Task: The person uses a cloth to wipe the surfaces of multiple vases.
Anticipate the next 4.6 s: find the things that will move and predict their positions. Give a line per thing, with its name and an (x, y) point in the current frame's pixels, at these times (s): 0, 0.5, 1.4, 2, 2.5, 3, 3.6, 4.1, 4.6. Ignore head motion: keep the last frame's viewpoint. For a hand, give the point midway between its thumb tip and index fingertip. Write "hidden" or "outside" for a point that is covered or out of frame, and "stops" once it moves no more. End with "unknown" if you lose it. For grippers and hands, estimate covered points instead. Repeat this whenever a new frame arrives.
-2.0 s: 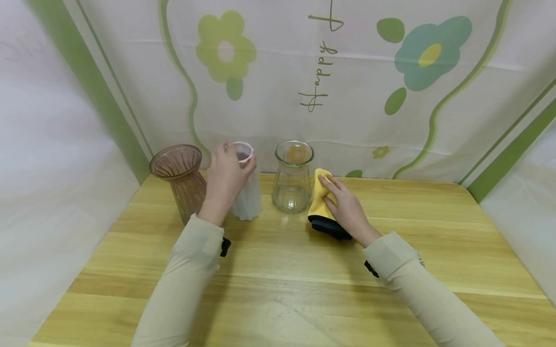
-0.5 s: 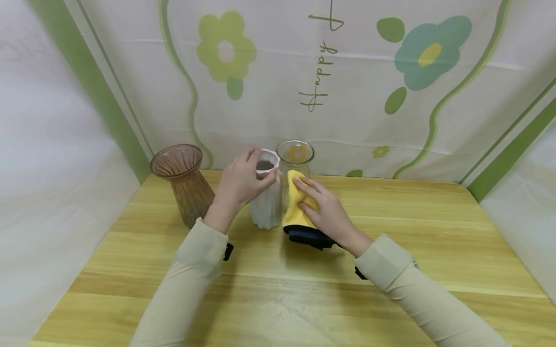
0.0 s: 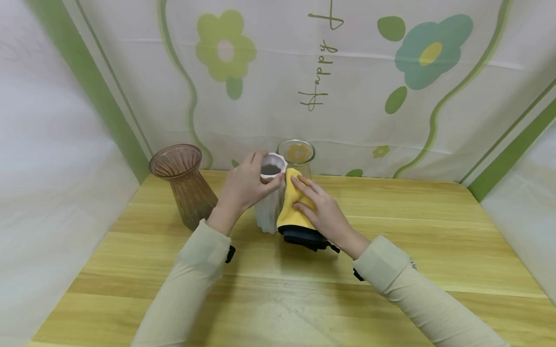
yellow and black cloth: (298, 211) (297, 211) (297, 224) (299, 233) (298, 225) (299, 212) (296, 212) (298, 223) (303, 235)
right hand: (292, 192) (293, 193) (294, 206) (294, 215) (296, 206) (298, 192) (295, 194) (297, 206) (297, 218)

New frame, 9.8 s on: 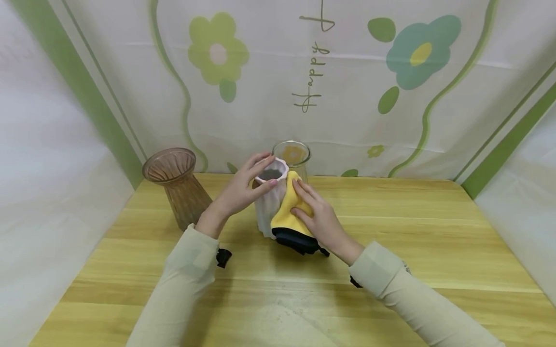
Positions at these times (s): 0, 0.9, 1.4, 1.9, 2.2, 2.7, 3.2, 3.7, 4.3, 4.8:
yellow and black cloth: (292, 214) (300, 232) (294, 212) (288, 212) (290, 214) (295, 223) (302, 234) (301, 233) (295, 212) (298, 222)
right hand: (292, 197) (296, 212) (296, 194) (290, 194) (292, 199) (295, 208) (297, 219) (297, 217) (294, 196) (295, 206)

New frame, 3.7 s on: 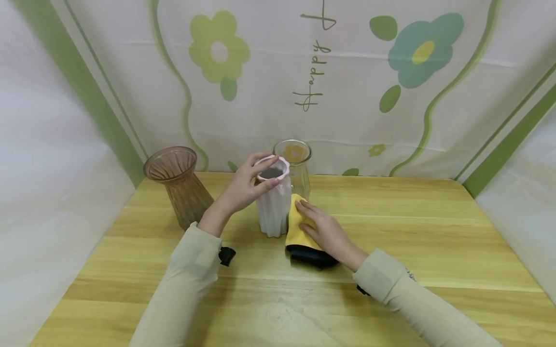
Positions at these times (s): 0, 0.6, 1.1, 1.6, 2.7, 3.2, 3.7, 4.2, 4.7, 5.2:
yellow and black cloth: (301, 232) (296, 211) (299, 221) (302, 226) (300, 221) (303, 231) (300, 216) (300, 220) (302, 229) (299, 214)
right hand: (298, 215) (295, 195) (296, 205) (298, 209) (297, 205) (299, 213) (298, 199) (297, 204) (298, 212) (297, 199)

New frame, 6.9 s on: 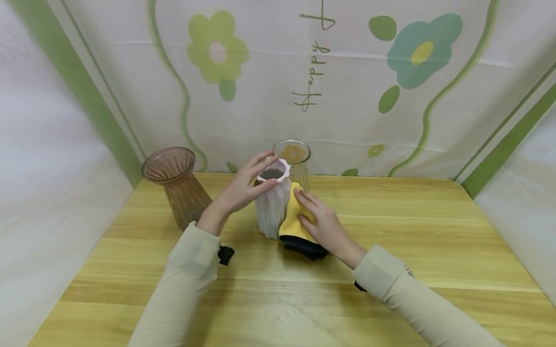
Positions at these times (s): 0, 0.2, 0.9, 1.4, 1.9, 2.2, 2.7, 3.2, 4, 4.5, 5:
yellow and black cloth: (298, 222) (299, 228) (300, 221) (299, 219) (302, 232) (302, 225) (298, 217) (303, 237) (296, 217) (292, 215) (296, 229)
right hand: (296, 205) (297, 211) (298, 204) (297, 201) (298, 213) (298, 206) (297, 199) (296, 218) (296, 198) (293, 195) (295, 210)

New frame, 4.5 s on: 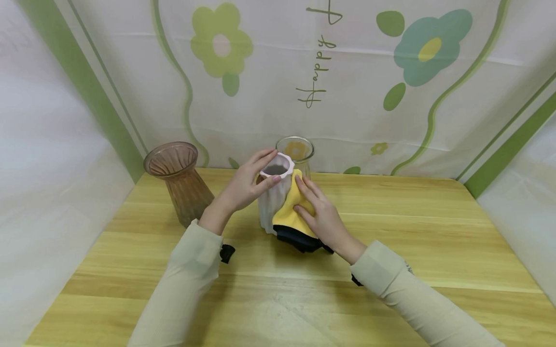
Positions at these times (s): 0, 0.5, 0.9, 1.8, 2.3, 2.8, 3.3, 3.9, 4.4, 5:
yellow and black cloth: (295, 212) (298, 226) (300, 232) (299, 225) (299, 229) (297, 211) (295, 219) (297, 219) (296, 215) (300, 232)
right hand: (295, 192) (297, 207) (297, 213) (298, 206) (297, 209) (299, 191) (297, 200) (298, 199) (297, 196) (298, 213)

